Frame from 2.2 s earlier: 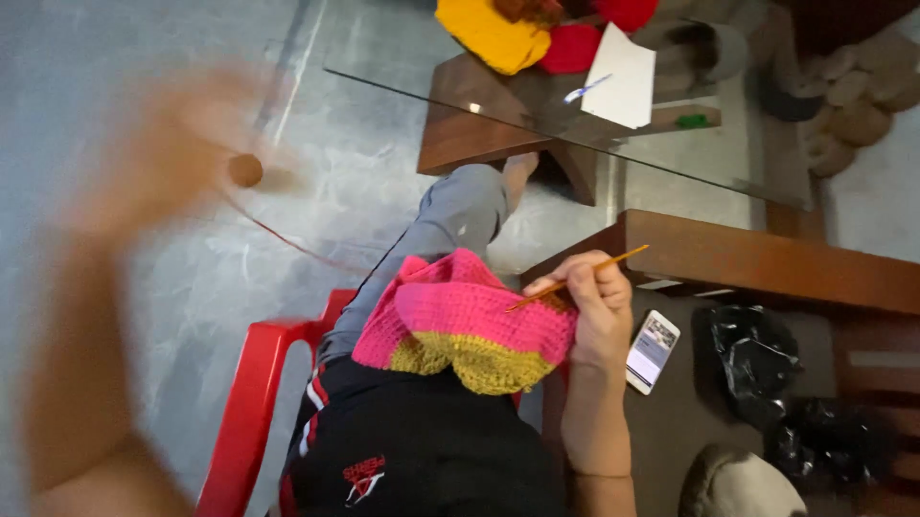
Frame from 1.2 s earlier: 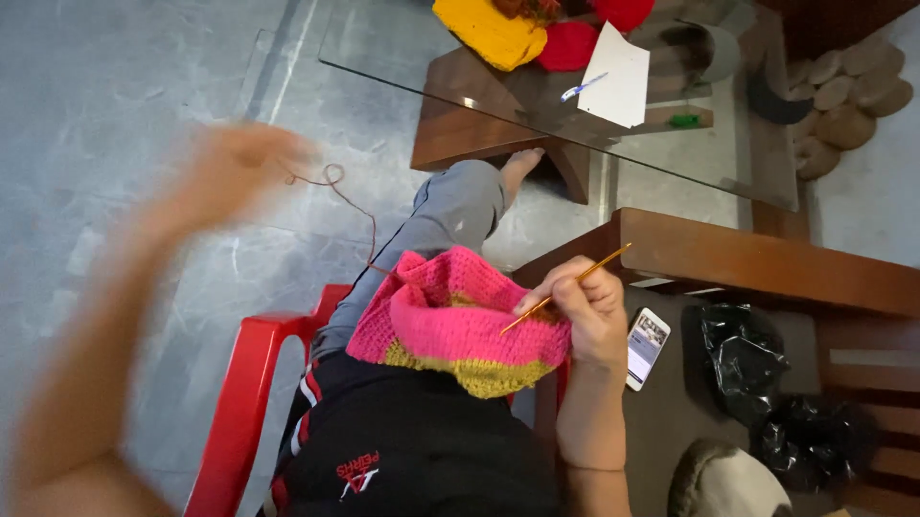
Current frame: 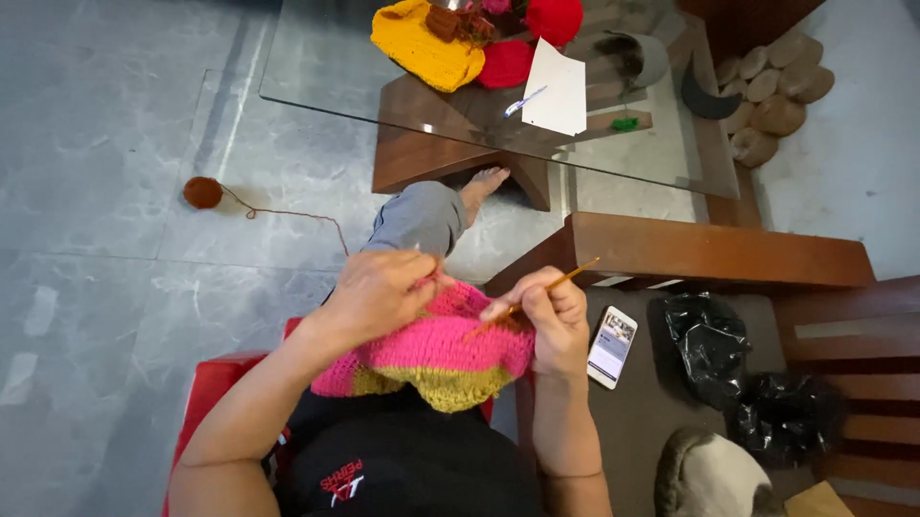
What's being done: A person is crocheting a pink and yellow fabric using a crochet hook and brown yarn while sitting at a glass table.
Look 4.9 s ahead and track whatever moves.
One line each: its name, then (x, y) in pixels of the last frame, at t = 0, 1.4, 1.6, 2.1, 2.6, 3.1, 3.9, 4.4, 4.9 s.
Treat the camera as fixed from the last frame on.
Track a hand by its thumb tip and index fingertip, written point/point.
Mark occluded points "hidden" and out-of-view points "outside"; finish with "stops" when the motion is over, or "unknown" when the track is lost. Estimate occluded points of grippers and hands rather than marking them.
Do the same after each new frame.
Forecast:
pink and yellow crocheted fabric: (431, 349) (418, 358) (416, 359) (412, 348) (423, 358) (417, 356) (418, 361) (410, 362) (404, 364)
orange crochet hook: (535, 296) (507, 339) (504, 316) (508, 300) (500, 306) (482, 331) (485, 340) (492, 361) (502, 356)
left hand: (446, 292)/(442, 270) (436, 323)/(439, 268) (445, 329)/(446, 272) (402, 306)/(408, 297) (443, 337)/(389, 229) (441, 329)/(390, 231) (444, 329)/(421, 254) (436, 337)/(429, 256) (426, 336)/(442, 271)
right hand: (527, 284)/(511, 296) (511, 332)/(497, 329) (508, 310)/(490, 311) (519, 286)/(501, 296) (513, 298)/(495, 303) (458, 329)/(450, 313) (467, 332)/(464, 323) (478, 365)/(470, 334) (498, 358)/(489, 339)

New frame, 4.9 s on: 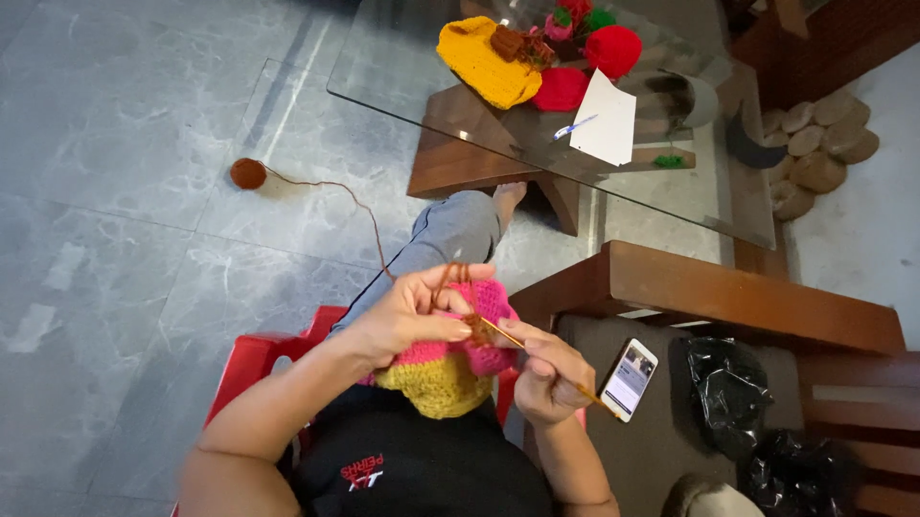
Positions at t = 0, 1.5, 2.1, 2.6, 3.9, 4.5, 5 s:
orange crochet hook: (543, 365) (532, 334) (547, 310) (521, 340) (549, 314) (502, 353) (549, 340)
left hand: (471, 334)/(492, 275) (479, 330)/(481, 254) (469, 344)/(487, 276) (469, 328)/(478, 269) (449, 303)/(455, 311) (475, 342)/(464, 251) (473, 338)/(487, 273)
right hand: (540, 365)/(531, 346) (516, 325)/(509, 319) (564, 301)/(540, 304) (507, 340)/(501, 334) (564, 306)/(542, 314) (478, 352)/(485, 336) (574, 350)/(544, 340)

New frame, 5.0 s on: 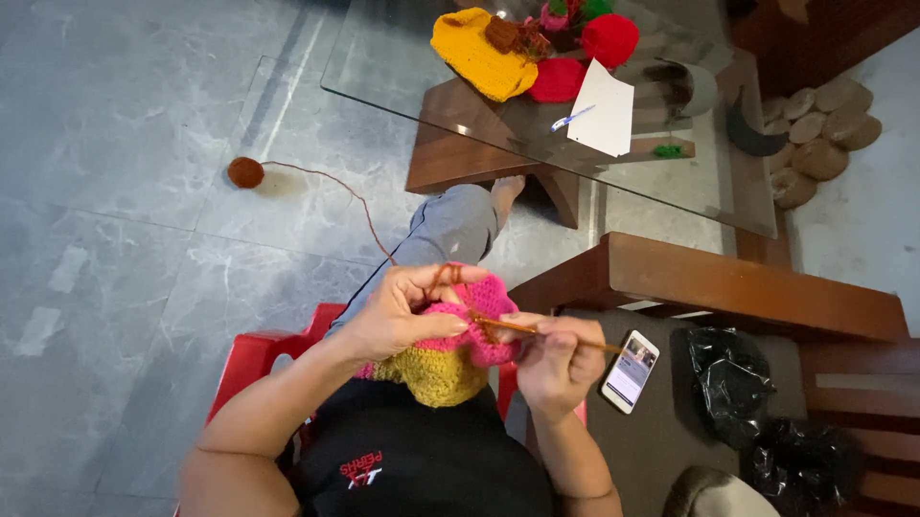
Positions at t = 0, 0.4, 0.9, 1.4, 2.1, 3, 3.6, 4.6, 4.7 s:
orange crochet hook: (546, 333) (516, 345) (534, 352) (540, 334) (555, 307) (540, 310) (525, 348) (507, 354) (503, 356)
left hand: (469, 332)/(483, 266) (482, 327)/(480, 251) (472, 325)/(480, 258) (460, 327)/(478, 277) (437, 274)/(419, 300) (472, 346)/(460, 225) (463, 320)/(463, 234) (480, 329)/(467, 247) (479, 335)/(470, 247)
right hand: (571, 343)/(541, 334) (500, 336)/(498, 321) (525, 352)/(513, 326) (561, 342)/(533, 331) (572, 297)/(551, 302) (555, 308)/(529, 302) (512, 345)/(491, 332) (482, 325)/(487, 318) (484, 338)/(486, 329)

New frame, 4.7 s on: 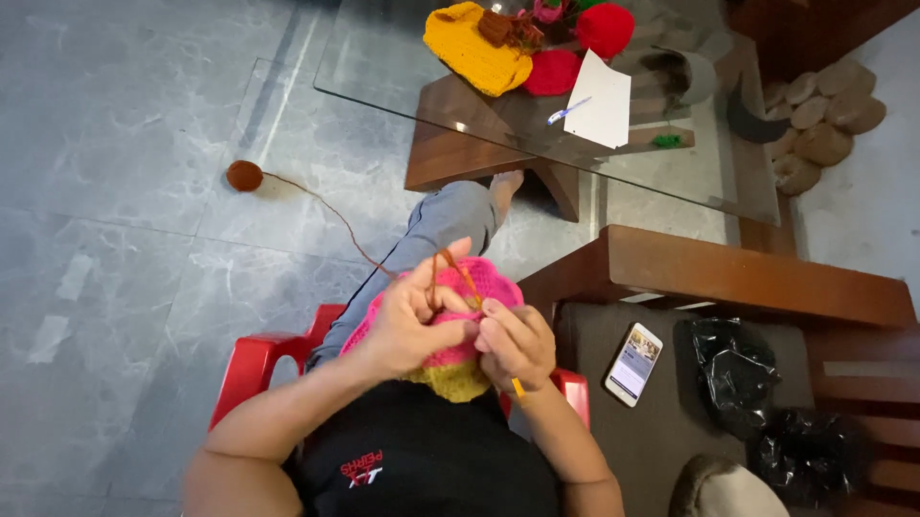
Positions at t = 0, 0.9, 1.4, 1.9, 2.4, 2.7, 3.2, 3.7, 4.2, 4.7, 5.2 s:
orange crochet hook: (500, 352) (511, 333) (509, 345) (531, 343) (533, 334) (537, 327) (531, 307) (519, 315) (520, 317) (537, 307) (544, 304)
left hand: (475, 332)/(464, 244) (481, 337)/(464, 238) (473, 337)/(467, 250) (444, 324)/(470, 273) (449, 327)/(478, 271) (440, 323)/(471, 274) (472, 335)/(473, 248) (483, 333)/(478, 249) (475, 320)/(474, 251) (468, 329)/(473, 263) (459, 319)/(468, 259)
right hand: (480, 335)/(482, 326) (507, 339)/(501, 323) (485, 347)/(483, 326) (543, 348)/(521, 338) (542, 335)/(525, 327) (553, 329)/(529, 325) (533, 304)/(518, 305) (508, 308)/(501, 294) (503, 305)/(498, 293) (555, 305)/(530, 297) (559, 300)/(539, 299)

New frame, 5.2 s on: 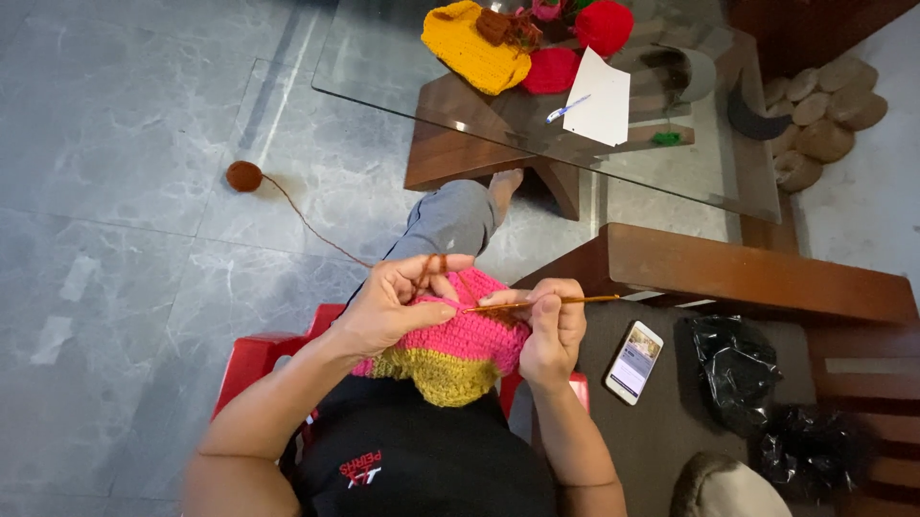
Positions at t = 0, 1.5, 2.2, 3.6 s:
orange crochet hook: (543, 302) (542, 302) (509, 339) (529, 318)
left hand: (458, 317)/(466, 257) (445, 291)/(450, 285) (471, 316)/(424, 226) (466, 318)/(466, 244)
right hand: (558, 297)/(538, 297) (555, 290)/(533, 299) (491, 325)/(490, 321) (532, 315)/(518, 316)

